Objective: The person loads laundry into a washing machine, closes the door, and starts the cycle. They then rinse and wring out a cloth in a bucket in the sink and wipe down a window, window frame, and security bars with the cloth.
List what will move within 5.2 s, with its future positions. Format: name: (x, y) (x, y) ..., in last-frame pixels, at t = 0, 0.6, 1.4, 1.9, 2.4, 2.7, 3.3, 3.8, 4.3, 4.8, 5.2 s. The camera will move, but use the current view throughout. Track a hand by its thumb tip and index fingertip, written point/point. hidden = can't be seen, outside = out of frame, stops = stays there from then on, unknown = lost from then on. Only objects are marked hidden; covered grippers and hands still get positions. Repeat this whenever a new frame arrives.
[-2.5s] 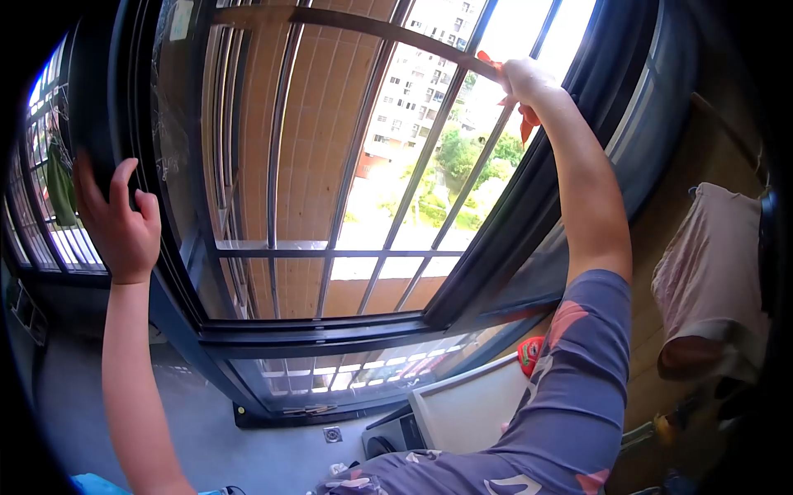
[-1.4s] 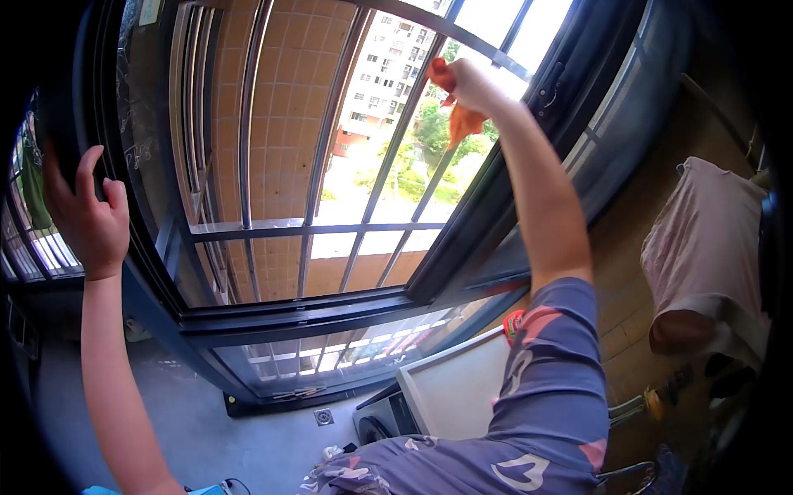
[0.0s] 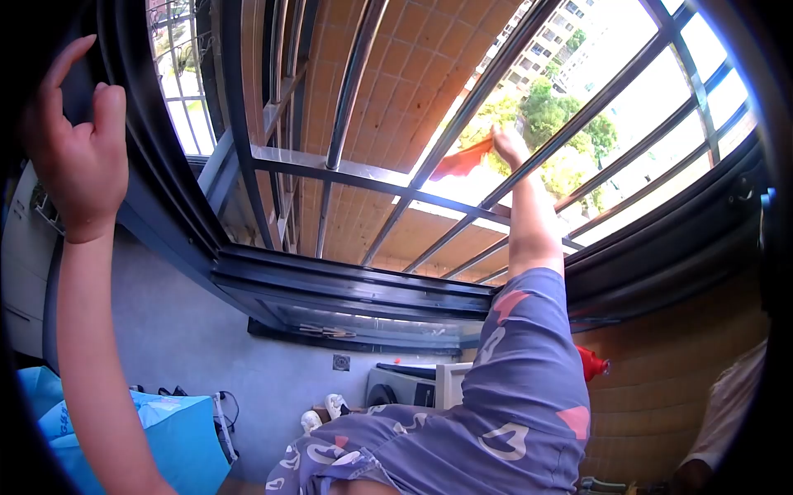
orange cloth: (463, 160) (492, 155) (488, 149) (476, 177) (513, 138) (575, 231) outside outside outside stops
left hand: (99, 81)/(92, 46) (99, 82)/(95, 46) (98, 78)/(93, 44) (100, 84)/(97, 42) (102, 84)/(94, 52) (106, 86)/(87, 58) (124, 179)/(90, 169) (438, 449)/(458, 442) outside outside outside
right hand: (492, 120)/(494, 137) (516, 134)/(513, 122) (500, 137)/(501, 144) (502, 125)/(502, 134) (568, 128)/(550, 115) (649, 249)/(641, 217) outside outside outside outside outside

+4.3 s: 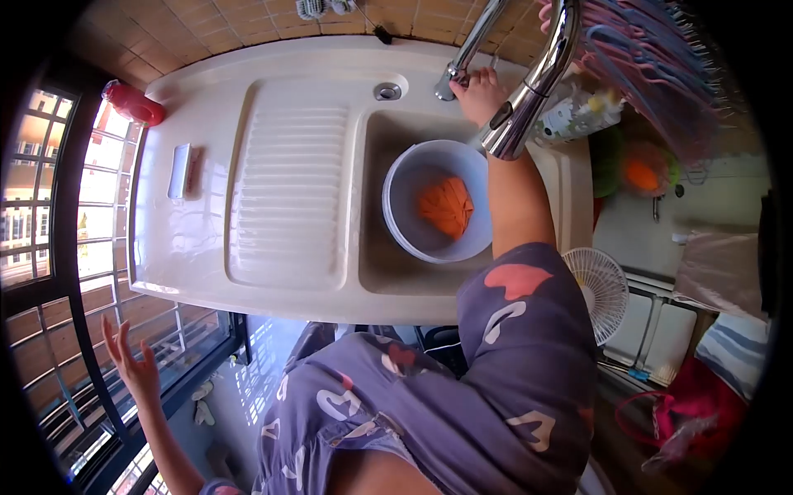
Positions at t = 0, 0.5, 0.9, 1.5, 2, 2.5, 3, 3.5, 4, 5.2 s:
orange cloth: (445, 207) (445, 207) (445, 207) (421, 210) (418, 216) (435, 228) (421, 216) (409, 221) (416, 221) (410, 208)
left hand: (135, 343)/(125, 321) (171, 337)/(163, 316) (196, 295)/(191, 274) (285, 262)/(284, 242) (410, 195)/(428, 205) (443, 199)/(454, 210) (415, 196)/(421, 202) (412, 198)/(416, 202) (405, 193)/(408, 199) (424, 207)/(406, 193)
right hand: (450, 82)/(474, 73) (414, 239)/(418, 242) (409, 237)/(414, 246) (416, 206)/(418, 201) (411, 211)/(410, 213) (452, 198)/(447, 209) (437, 200)/(435, 208) (409, 218)/(414, 214) (403, 198)/(398, 199) (409, 216)/(415, 209)

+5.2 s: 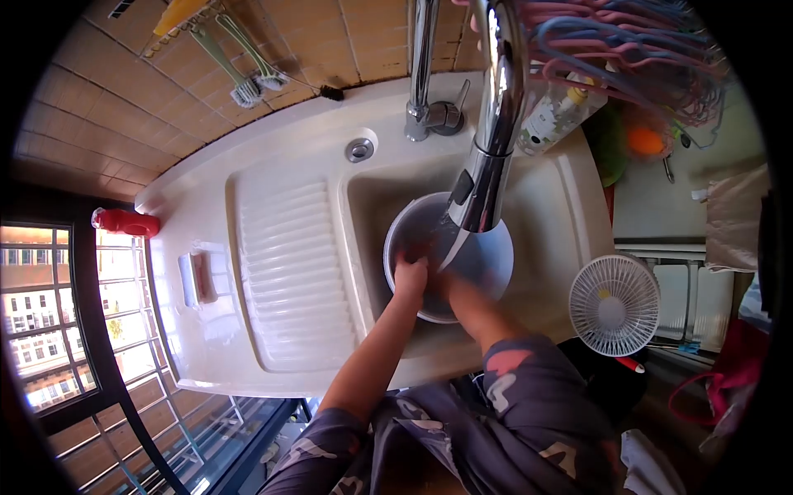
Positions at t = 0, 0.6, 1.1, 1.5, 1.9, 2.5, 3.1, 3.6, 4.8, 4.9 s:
orange cloth: (419, 259) (440, 276) (442, 250) (421, 247) (417, 251) (411, 257) (426, 257) hidden hidden hidden
left hand: (428, 260)/(409, 248) (425, 249)/(436, 257) (451, 244)/(469, 242) (433, 229)/(455, 226) (452, 292)/(451, 253) (457, 289)/(469, 264) (435, 249)/(432, 261) (437, 263)/(444, 247) (437, 266)/(446, 275) (439, 268)/(449, 280)
right hand: (422, 262)/(426, 252) (435, 287)/(438, 270) (460, 235)/(459, 244) (430, 239)/(433, 240) (433, 269)/(431, 268) (453, 248)/(435, 250) (452, 249)/(435, 253) (444, 243)/(431, 247) (454, 269)/(449, 278) (450, 270)/(449, 279)

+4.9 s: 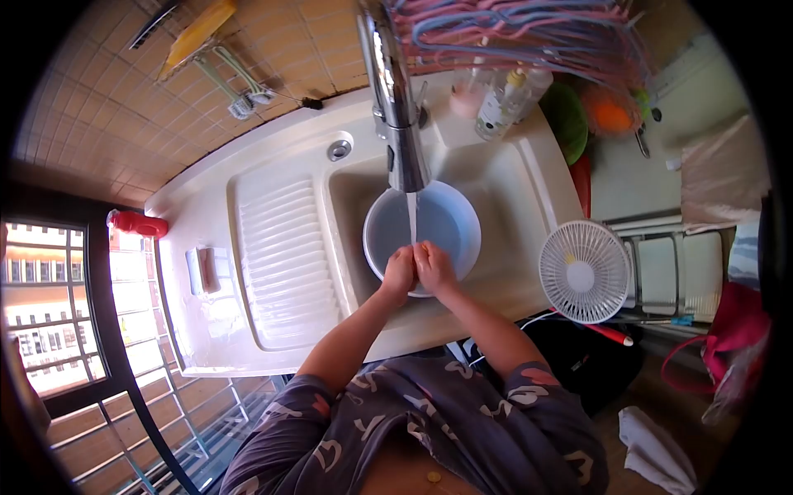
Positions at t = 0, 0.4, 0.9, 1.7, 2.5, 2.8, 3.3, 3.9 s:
orange cloth: hidden (365, 267) (225, 328) (209, 459) (204, 456) (148, 454) (116, 441) (124, 428)
chrome faucet lever: (421, 110) (398, 117) hidden hidden hidden hidden hidden hidden
left hand: (409, 244)/(419, 255) (349, 263)/(368, 269) (232, 344)/(223, 337) (216, 468)/(207, 464) (199, 460)/(193, 452) (176, 485)/(166, 482) outside outside
right hand: (417, 243)/(419, 254) (434, 113)/(424, 118) (406, 148)/(420, 135) (207, 453)/(201, 451) (202, 438)/(202, 436) (143, 459)/(145, 459) (110, 443)/(105, 439) (122, 424)/(113, 423)

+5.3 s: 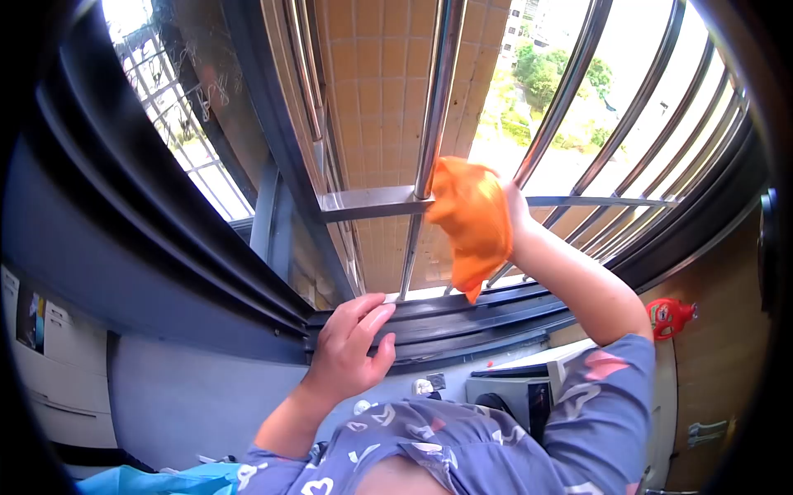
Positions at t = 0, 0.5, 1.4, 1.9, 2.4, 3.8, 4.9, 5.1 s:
orange cloth: (471, 220) (436, 226) (335, 227) (416, 245) (405, 259) (427, 269) (417, 258) (406, 264)
left hand: (389, 337)/(391, 309) (379, 336)/(381, 318) (378, 341)/(385, 328) (373, 340)/(374, 324) (370, 337)/(370, 323) (374, 343)/(374, 326) (384, 326)/(385, 310) (383, 327)/(384, 310)
right hand: (461, 190)/(432, 185) (431, 218)/(403, 201) (361, 215)/(364, 206) (425, 225)/(404, 221) (426, 257)/(426, 250) (425, 234)/(432, 224) (413, 230)/(414, 227) (407, 241)/(409, 233)

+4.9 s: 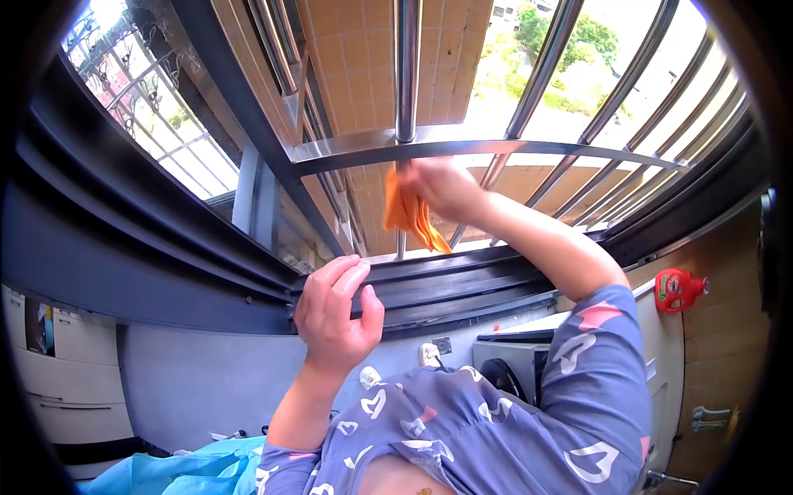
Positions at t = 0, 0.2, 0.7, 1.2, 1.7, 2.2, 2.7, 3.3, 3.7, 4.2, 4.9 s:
orange cloth: (406, 210) (396, 218) (403, 224) (395, 227) (395, 229) (395, 230) (396, 228) (397, 228) (401, 223) stops
right hand: (399, 179)/(403, 177) (395, 192)/(398, 184) (396, 203)/(398, 197) (398, 213)/(389, 209) (400, 213)/(386, 207) (400, 212)/(387, 207) (399, 212)/(385, 205) (397, 203)/(387, 208) (406, 178)/(397, 203) (407, 184)/(403, 197) (408, 187)/(399, 185)

